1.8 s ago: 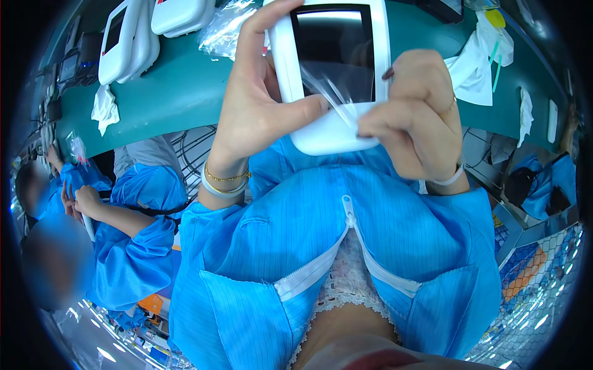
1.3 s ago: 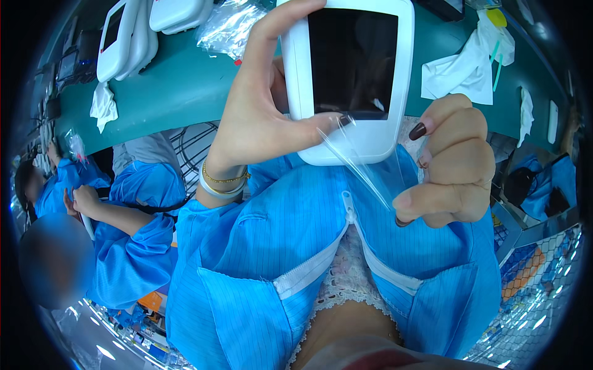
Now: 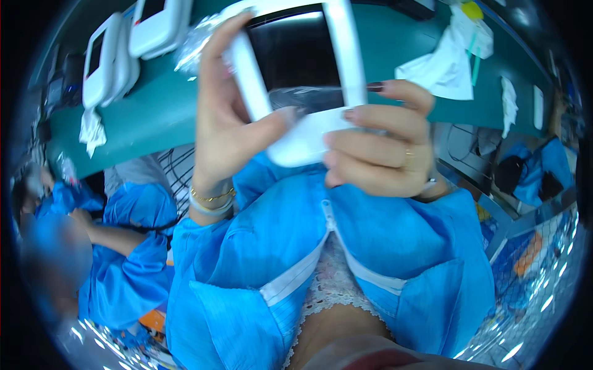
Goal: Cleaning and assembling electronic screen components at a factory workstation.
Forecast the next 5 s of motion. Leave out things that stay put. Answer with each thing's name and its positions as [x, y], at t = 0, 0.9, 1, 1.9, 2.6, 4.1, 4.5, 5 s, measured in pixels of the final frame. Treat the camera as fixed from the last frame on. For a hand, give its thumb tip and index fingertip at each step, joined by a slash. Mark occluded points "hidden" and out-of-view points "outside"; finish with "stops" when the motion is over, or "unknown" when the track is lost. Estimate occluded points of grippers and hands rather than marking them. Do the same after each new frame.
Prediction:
white handheld device with screen: [298, 74] [338, 82] [341, 88] [364, 175] [358, 204] [365, 214] [363, 216] [362, 212]
green cleaning swab with white tip: [473, 43] [472, 43] [473, 43] [503, 1] [519, 34] [387, 107] [385, 110] [375, 71]
clear protective film with blue tab: [310, 111] [327, 138] [325, 143] [330, 213] [330, 234] [347, 242] stops
left hand: [291, 114]/[244, 16] [307, 132]/[269, 31] [305, 137]/[272, 37] [317, 206]/[302, 105] [321, 222]/[306, 126] [332, 234]/[340, 143] stops
right hand: [328, 181]/[334, 162] [464, 51]/[475, 46] [461, 53]/[469, 47] [511, 5]/outside [519, 22]/[508, 12] [424, 55]/[398, 71] [420, 58]/[393, 78] [441, 47]/[408, 45]

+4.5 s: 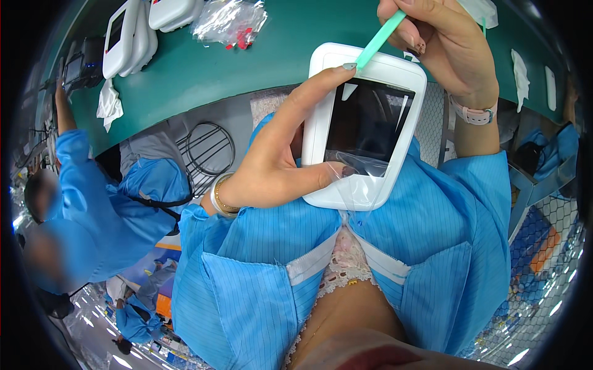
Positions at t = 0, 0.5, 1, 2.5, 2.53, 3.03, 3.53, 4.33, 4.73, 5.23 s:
white handheld device with screen: [365, 126] [364, 123] [360, 120] [337, 5] [338, 0] outside outside hidden hidden hidden
white handheld device with screen: [171, 9] [171, 9] [171, 9] [171, 9] [171, 9] [171, 9] [171, 9] outside outside [266, 7]
green cleaning swab with white tip: [380, 39] [368, 12] [458, 38] [451, 35] stops
clear protective film with blue tab: [355, 180] [354, 178] [353, 177] [338, 8] [339, 3] outside hidden hidden hidden hidden
left hand: [337, 175]/[342, 77] [336, 173]/[341, 76] [330, 167]/[337, 68] outside outside outside outside outside outside [222, 6]/outside
right hand: outside/[383, 13] outside [458, 41]/[454, 23] outside outside unknown

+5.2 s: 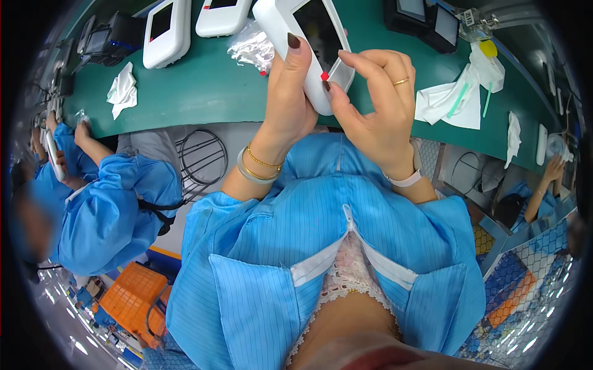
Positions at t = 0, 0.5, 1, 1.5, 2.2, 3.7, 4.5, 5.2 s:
white handheld device with screen: [308, 44] [304, 43] [282, 91] [217, 117] [290, 84] [363, 96] stops
green cleaning swab with white tip: [458, 100] [458, 100] [458, 100] [458, 100] [458, 100] [404, 120] [412, 112] [411, 110]
left hand: [281, 39]/[322, 22] [271, 35]/[317, 17] [232, 61]/[305, 53] [166, 92]/[242, 58] [225, 56]/[309, 46] [280, 49]/[341, 49] [302, 38]/[362, 40] [305, 39]/[362, 40]
right hand: [335, 87]/[345, 58] [339, 73]/[339, 58] [347, 15]/[342, 16] [295, 5]/outside [469, 90]/[474, 91] [436, 133]/[422, 115] [447, 132]/[429, 111] [450, 126]/[430, 103]

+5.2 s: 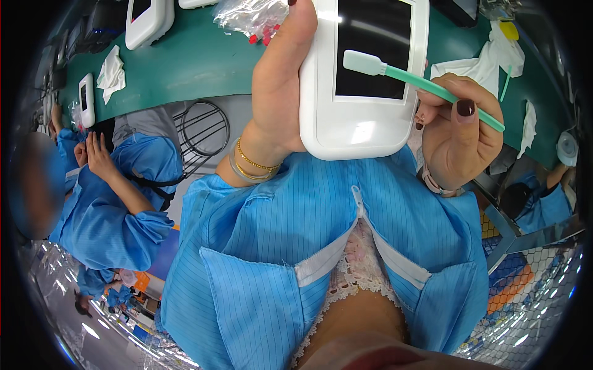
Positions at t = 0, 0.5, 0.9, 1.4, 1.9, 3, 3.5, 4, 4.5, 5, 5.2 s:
white handheld device with screen: [366, 61] [369, 60] [361, 55] [361, 44] [371, 46] [374, 49] stops
green cleaning swab with white tip: [423, 84] [437, 90] [413, 103] [477, 113] hidden hidden [493, 66] stops
black-framed glass screen cover: hidden hidden hidden hidden hidden hidden [352, 36] [341, 96] [337, 94] [320, 110] [333, 96]
clear protective film with blue tab: hidden hidden hidden hidden hidden hidden [352, 36] [341, 96] [337, 94] [320, 110] [333, 96]
clear backing film: hidden hidden hidden hidden hidden hidden hidden hidden hidden [315, 104] [331, 88]
left hand: outside outside [283, 0]/outside outside/[380, 13] [334, 14]/[354, 20] [350, 37]/[341, 19] [314, 17]/[328, 11] [285, 63]/[308, 59] [300, 63]/[313, 75] [307, 84]/[308, 95] [318, 72]/[317, 82]
right hand: [470, 109]/[448, 79] [484, 116]/[464, 89] [459, 113]/[440, 89] [492, 128]/[491, 113] [494, 54]/[502, 37] [493, 13]/[493, 5] [381, 91]/[393, 70] [369, 63]/[363, 64] [365, 84]/[359, 71] [348, 125]/[342, 111] [356, 128]/[353, 125]

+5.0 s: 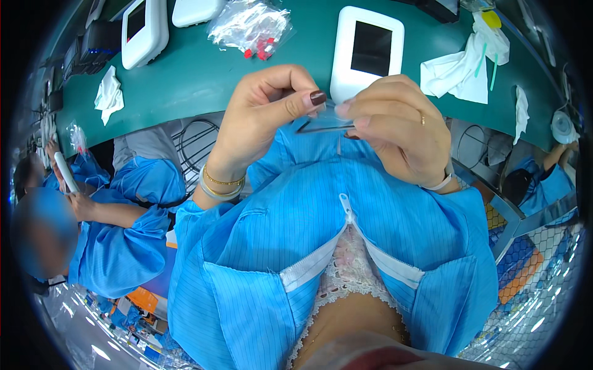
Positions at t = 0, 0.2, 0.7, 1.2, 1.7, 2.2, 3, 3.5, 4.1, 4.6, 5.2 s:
white handheld device with screen: [368, 56] [368, 56] [368, 56] [368, 56] [368, 56] [368, 56] [385, 60] [386, 63] [374, 61] [382, 67] [395, 73]
black-framed glass screen cover: [329, 118] [340, 104] [329, 158] [377, 53] [374, 54] [370, 56] [388, 57] [388, 63] [379, 53] [385, 56] [400, 69]
clear protective film with blue tab: [329, 118] [340, 104] [329, 158] [377, 53] [374, 54] [370, 56] [388, 57] [388, 63] [381, 46] [392, 130] [414, 146]
clear backing film: [324, 113] [336, 97] [232, 13] hidden hidden hidden hidden hidden hidden hidden hidden
left hand: [315, 94]/[316, 104] [323, 82]/[323, 91] [215, 13]/[221, 12] [321, 100]/[318, 59] [343, 124]/[356, 85] [343, 120]/[361, 82] [376, 93]/outside [362, 103]/[366, 21] [365, 95]/[348, 0] [381, 96]/outside [365, 119]/[362, 4]
right hand: [356, 131]/[352, 117] [364, 133]/[363, 130] [376, 214]/[388, 208] [407, 22]/[408, 24] [401, 26]/[402, 27] [395, 32]/[397, 32] [421, 33]/[424, 27] [423, 30]/[433, 22] [393, 62]/[407, 55] [399, 193]/[415, 175] [435, 192]/[449, 177]

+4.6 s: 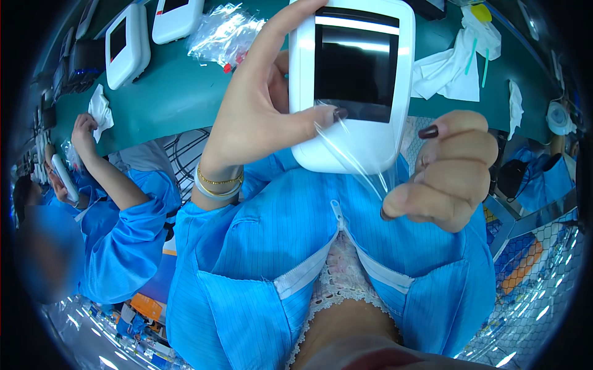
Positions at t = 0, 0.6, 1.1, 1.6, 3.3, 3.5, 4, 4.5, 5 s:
white handheld device with screen: [352, 79] [365, 84] [367, 85] [363, 77] [354, 151] [342, 147] [356, 147] [352, 148] [350, 150]
green cleaning swab with white tip: [471, 55] [471, 55] [471, 55] [471, 55] [471, 55] [471, 55] [476, 58] [514, 77] [469, 77]
black-framed glass screen cover: [355, 67] [370, 80] [373, 79] [369, 71] [362, 148] [349, 145] [361, 146] [357, 147] [355, 149]
clear protective film with blue tab: [361, 148] [382, 166] [373, 99] [363, 97] [351, 198] [348, 193] [351, 194] [347, 197] [344, 199]
left hand: [349, 112]/[314, 6] [336, 135]/[326, 12] [352, 124]/[324, 2] [348, 121]/[316, 8] [334, 190]/[340, 98] [324, 189]/[321, 96] [331, 188]/[334, 90] [324, 190]/[326, 91] [325, 195]/[327, 94]
right hand: [371, 211]/[385, 195] [406, 213]/[421, 198] [382, 104]/[447, 81] [373, 141]/[388, 129] [408, 130]/[393, 111] [431, 95]/[425, 78] [476, 57]/[478, 51] [506, 71]/[509, 67] [502, 122]/[489, 87]

